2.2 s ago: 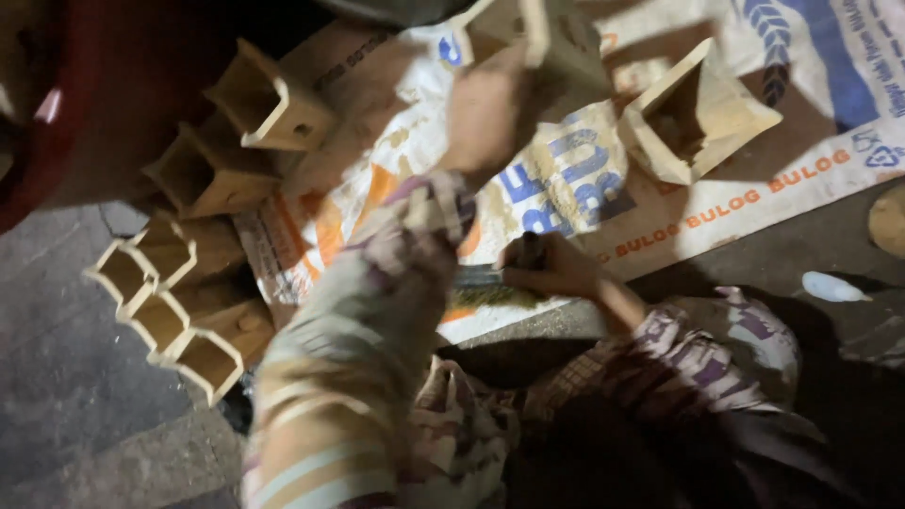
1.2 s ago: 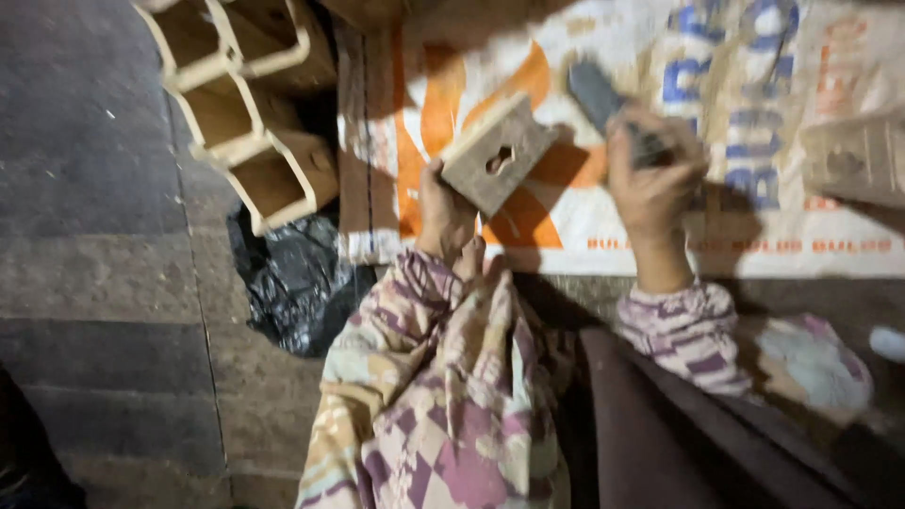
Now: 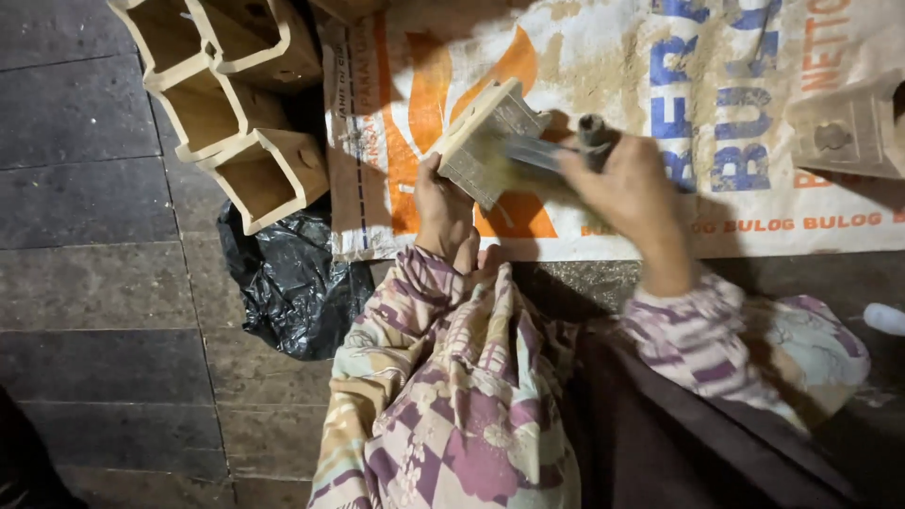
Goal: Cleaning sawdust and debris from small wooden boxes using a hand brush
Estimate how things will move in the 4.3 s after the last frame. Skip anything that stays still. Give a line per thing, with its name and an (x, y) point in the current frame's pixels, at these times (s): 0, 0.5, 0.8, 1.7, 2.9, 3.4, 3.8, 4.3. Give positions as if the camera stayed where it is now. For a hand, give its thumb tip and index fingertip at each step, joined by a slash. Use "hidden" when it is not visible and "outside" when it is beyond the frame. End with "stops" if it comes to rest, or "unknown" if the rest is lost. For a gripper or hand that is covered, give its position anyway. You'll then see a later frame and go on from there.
small tapered wooden box with cutouts: (486, 141) (490, 142) (493, 138) (489, 144) (503, 146) (508, 145) (520, 127) (516, 126)
black-handled hand brush: (540, 156) (571, 162) (591, 191) (572, 121) (589, 146) (578, 139) (566, 156) (626, 127)
left hand: (431, 156)/(454, 147) (435, 157)/(456, 147) (431, 152)/(459, 144) (502, 193)/(480, 184) (515, 185)/(477, 157) (505, 199)/(484, 192) (509, 167)/(481, 157) (501, 169)/(480, 150)
right hand: (557, 159)/(571, 170) (592, 168)/(611, 165) (595, 187)/(624, 196) (573, 136)/(587, 128) (601, 156)/(611, 156) (602, 152)/(643, 155) (595, 159)/(607, 150) (618, 144)/(631, 142)

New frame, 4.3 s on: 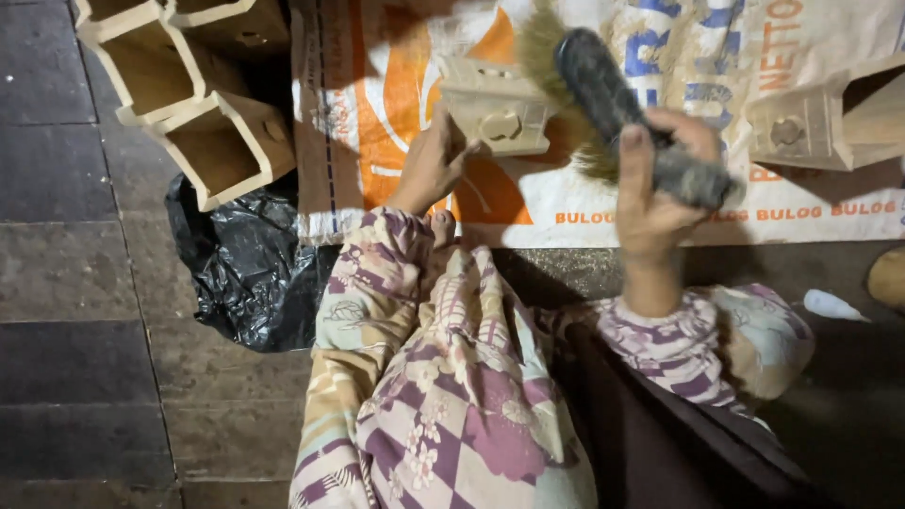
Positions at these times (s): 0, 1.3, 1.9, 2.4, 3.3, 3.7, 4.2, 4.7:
small tapered wooden box with cutouts: (495, 109) (487, 135) (489, 119) (486, 127) (504, 169) (514, 155) (478, 134) (469, 120)
black-handled hand brush: (611, 107) (604, 152) (580, 160) (574, 147) (571, 163) (654, 132) (555, 128) (572, 125)
left hand: (479, 153)/(457, 132) (496, 178)/(430, 148) (494, 166)/(497, 124) (498, 171)/(477, 110) (463, 209)/(455, 191) (456, 161)/(477, 160) (433, 156)/(453, 148) (432, 153)/(451, 144)
right hand: (603, 125)/(615, 123) (616, 167)/(626, 157) (595, 173)/(605, 164) (609, 164)/(659, 172) (579, 168)/(588, 161) (682, 166)/(688, 154) (574, 135)/(587, 130) (574, 142)/(585, 138)

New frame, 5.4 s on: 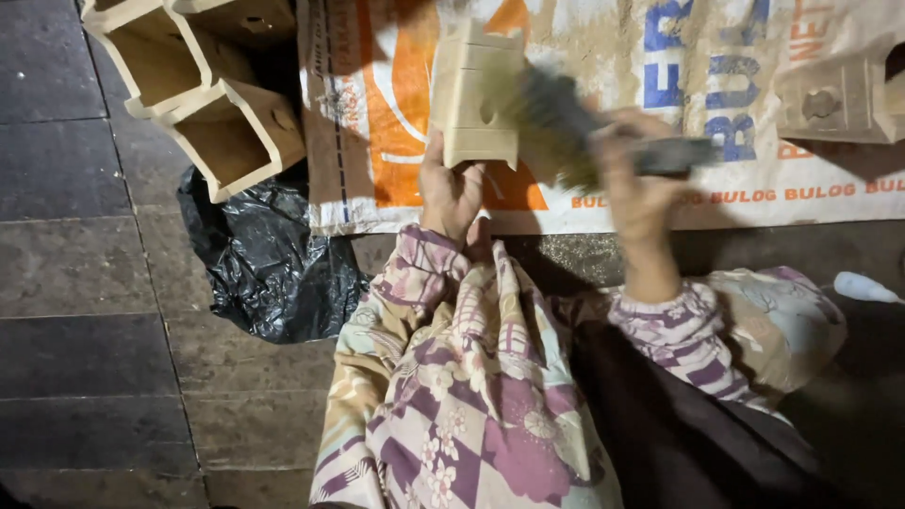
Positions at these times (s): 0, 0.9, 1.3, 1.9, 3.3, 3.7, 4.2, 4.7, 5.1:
small tapered wooden box with cutouts: (475, 99) (486, 106) (478, 97) (478, 105) (479, 105) (496, 121) stops
black-handled hand brush: (573, 124) (569, 88) (591, 118) (593, 118) (669, 79) (655, 79) (605, 135) (544, 134) (579, 160)
left hand: (434, 137)/(449, 123) (442, 140)/(462, 130) (437, 136)/(452, 124) (438, 141)/(452, 129) (482, 166)/(462, 154) (494, 175)/(464, 143) (490, 166)/(457, 130) (486, 187)/(463, 130) (476, 180)/(465, 138)
right hand: (607, 143)/(616, 116) (619, 73)/(622, 82) (605, 126)/(612, 136) (603, 126)/(608, 128) (699, 90)/(707, 88) (656, 88)/(654, 91) (627, 116)/(637, 134) (602, 131)/(612, 146) (596, 148)/(613, 170)

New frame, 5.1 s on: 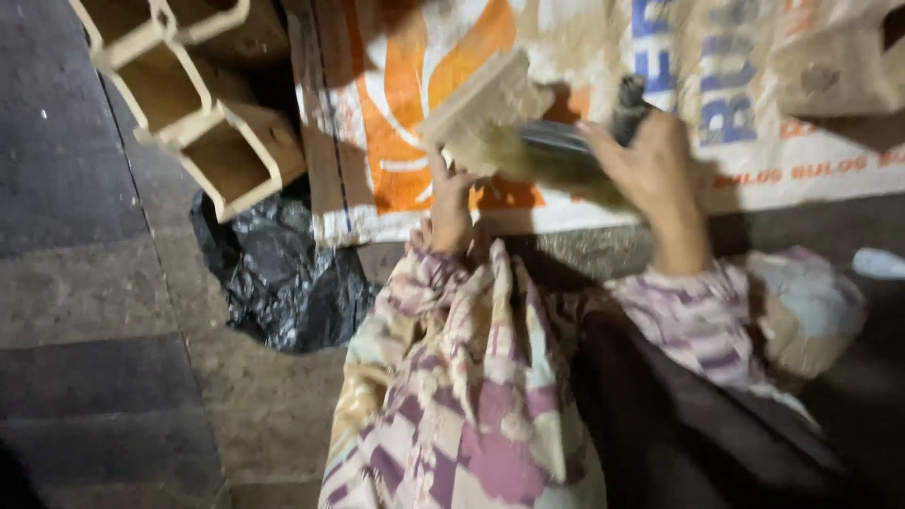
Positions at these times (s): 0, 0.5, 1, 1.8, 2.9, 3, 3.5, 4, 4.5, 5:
small tapered wooden box with cutouts: (484, 113) (497, 118) (477, 115) (511, 129) (497, 121) (502, 121) (498, 116) (500, 119) (494, 113) (502, 120)
black-handled hand brush: (568, 147) (672, 79) (603, 107) (603, 131) (575, 126) (640, 94) (555, 137) (673, 81) (590, 115) (620, 69)
left hand: (467, 175)/(453, 135) (480, 164)/(477, 151) (477, 162)/(471, 147) (503, 164)/(490, 154) (499, 169)/(481, 167) (500, 172)/(484, 163) (498, 168)/(483, 171) (495, 165)/(484, 139) stops
right hand: (585, 133)/(605, 154) (695, 92)/(693, 92) (626, 88)/(640, 106) (629, 115)/(642, 129) (632, 115)/(621, 112) (646, 95)/(663, 107) (612, 121)/(618, 126) (670, 94)/(677, 94) (624, 100)/(635, 123) (655, 79)/(698, 88)

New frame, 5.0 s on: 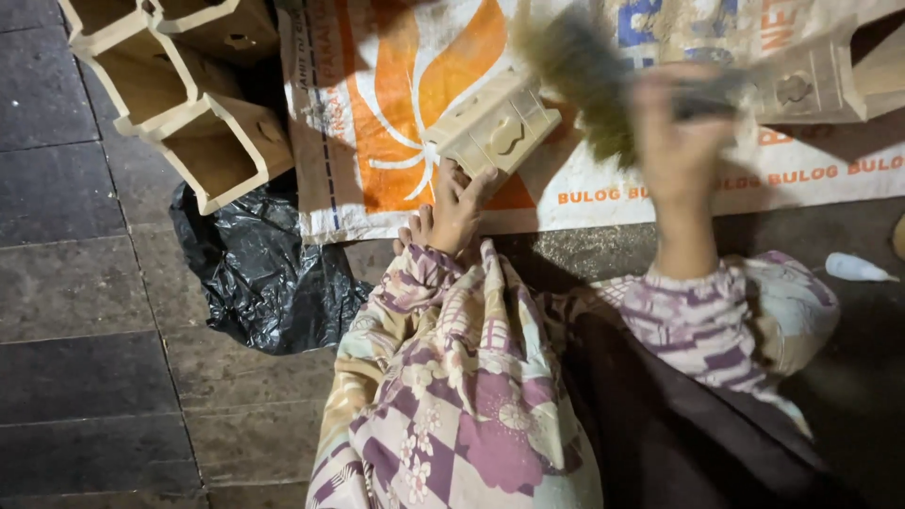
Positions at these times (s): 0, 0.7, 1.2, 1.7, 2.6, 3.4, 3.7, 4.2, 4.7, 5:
small tapered wooden box with cutouts: (493, 126) (481, 128) (480, 124) (484, 116) (496, 165) (484, 155) (491, 151) (492, 157) (496, 162) (529, 136)
black-handled hand brush: (608, 78) (554, 99) (569, 169) (518, 150) (617, 120) (574, 155) (593, 128) (594, 122) (605, 103) (606, 143)
left hand: (488, 171)/(477, 150) (427, 161)/(470, 157) (412, 164)/(461, 146) (429, 166)/(457, 142) (483, 204)/(481, 128) (460, 191)/(450, 126) (472, 203)/(463, 142) (484, 195)/(450, 153) (469, 208)/(454, 153) (489, 177)/(469, 120)
right hand: (641, 89)/(682, 97) (588, 103)/(603, 121) (570, 143)/(604, 155) (568, 119)/(567, 128) (638, 137)/(641, 128) (651, 119)/(646, 119) (613, 102)/(647, 112) (623, 115)/(632, 116) (626, 106)/(636, 105) (596, 139)/(590, 137)

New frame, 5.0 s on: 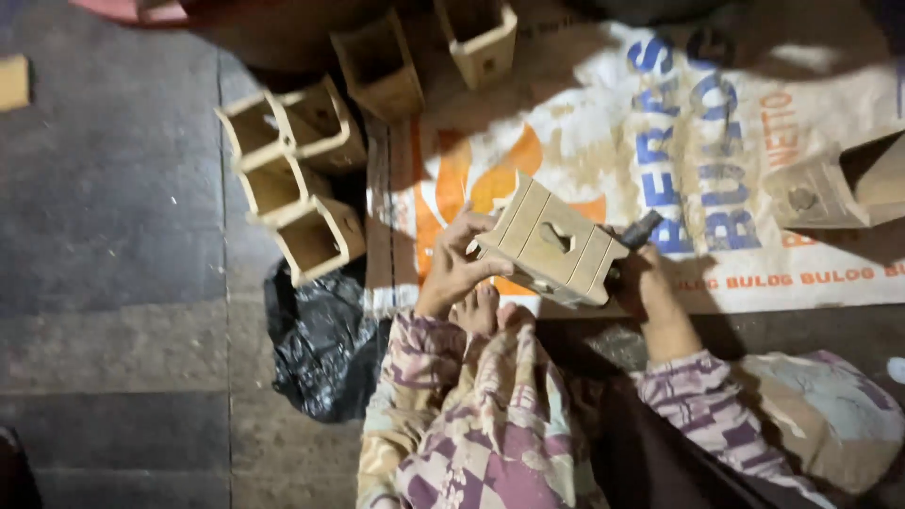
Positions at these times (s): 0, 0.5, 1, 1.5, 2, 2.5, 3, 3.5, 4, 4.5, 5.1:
small tapered wooden box with cutouts: (552, 242) (506, 219) (498, 219) (492, 236) (475, 217) (485, 211) (473, 196) (482, 193) outside outside outside
black-handled hand brush: (622, 252) (595, 210) (562, 231) (582, 215) (628, 202) (625, 209) (667, 187) (577, 235) (617, 217) (649, 195) (646, 198)
left hand: (518, 272)/(503, 228) (476, 219)/(501, 200) (485, 232)/(477, 217) (464, 250)/(480, 231) (438, 236)/(456, 218) (440, 222)/(469, 213) (433, 219)/(452, 196) (445, 204)/(492, 202) (392, 5)/outside outside outside
right hand: (613, 248)/(608, 246) (600, 228)/(608, 208) (561, 247)/(571, 231) (614, 213)/(611, 212) (652, 197)/(658, 198) (637, 211)/(649, 215) (721, 228)/(720, 244) (625, 238)/(629, 241) (643, 215)/(642, 217) (677, 195)/(676, 193) (675, 193)/(672, 191)

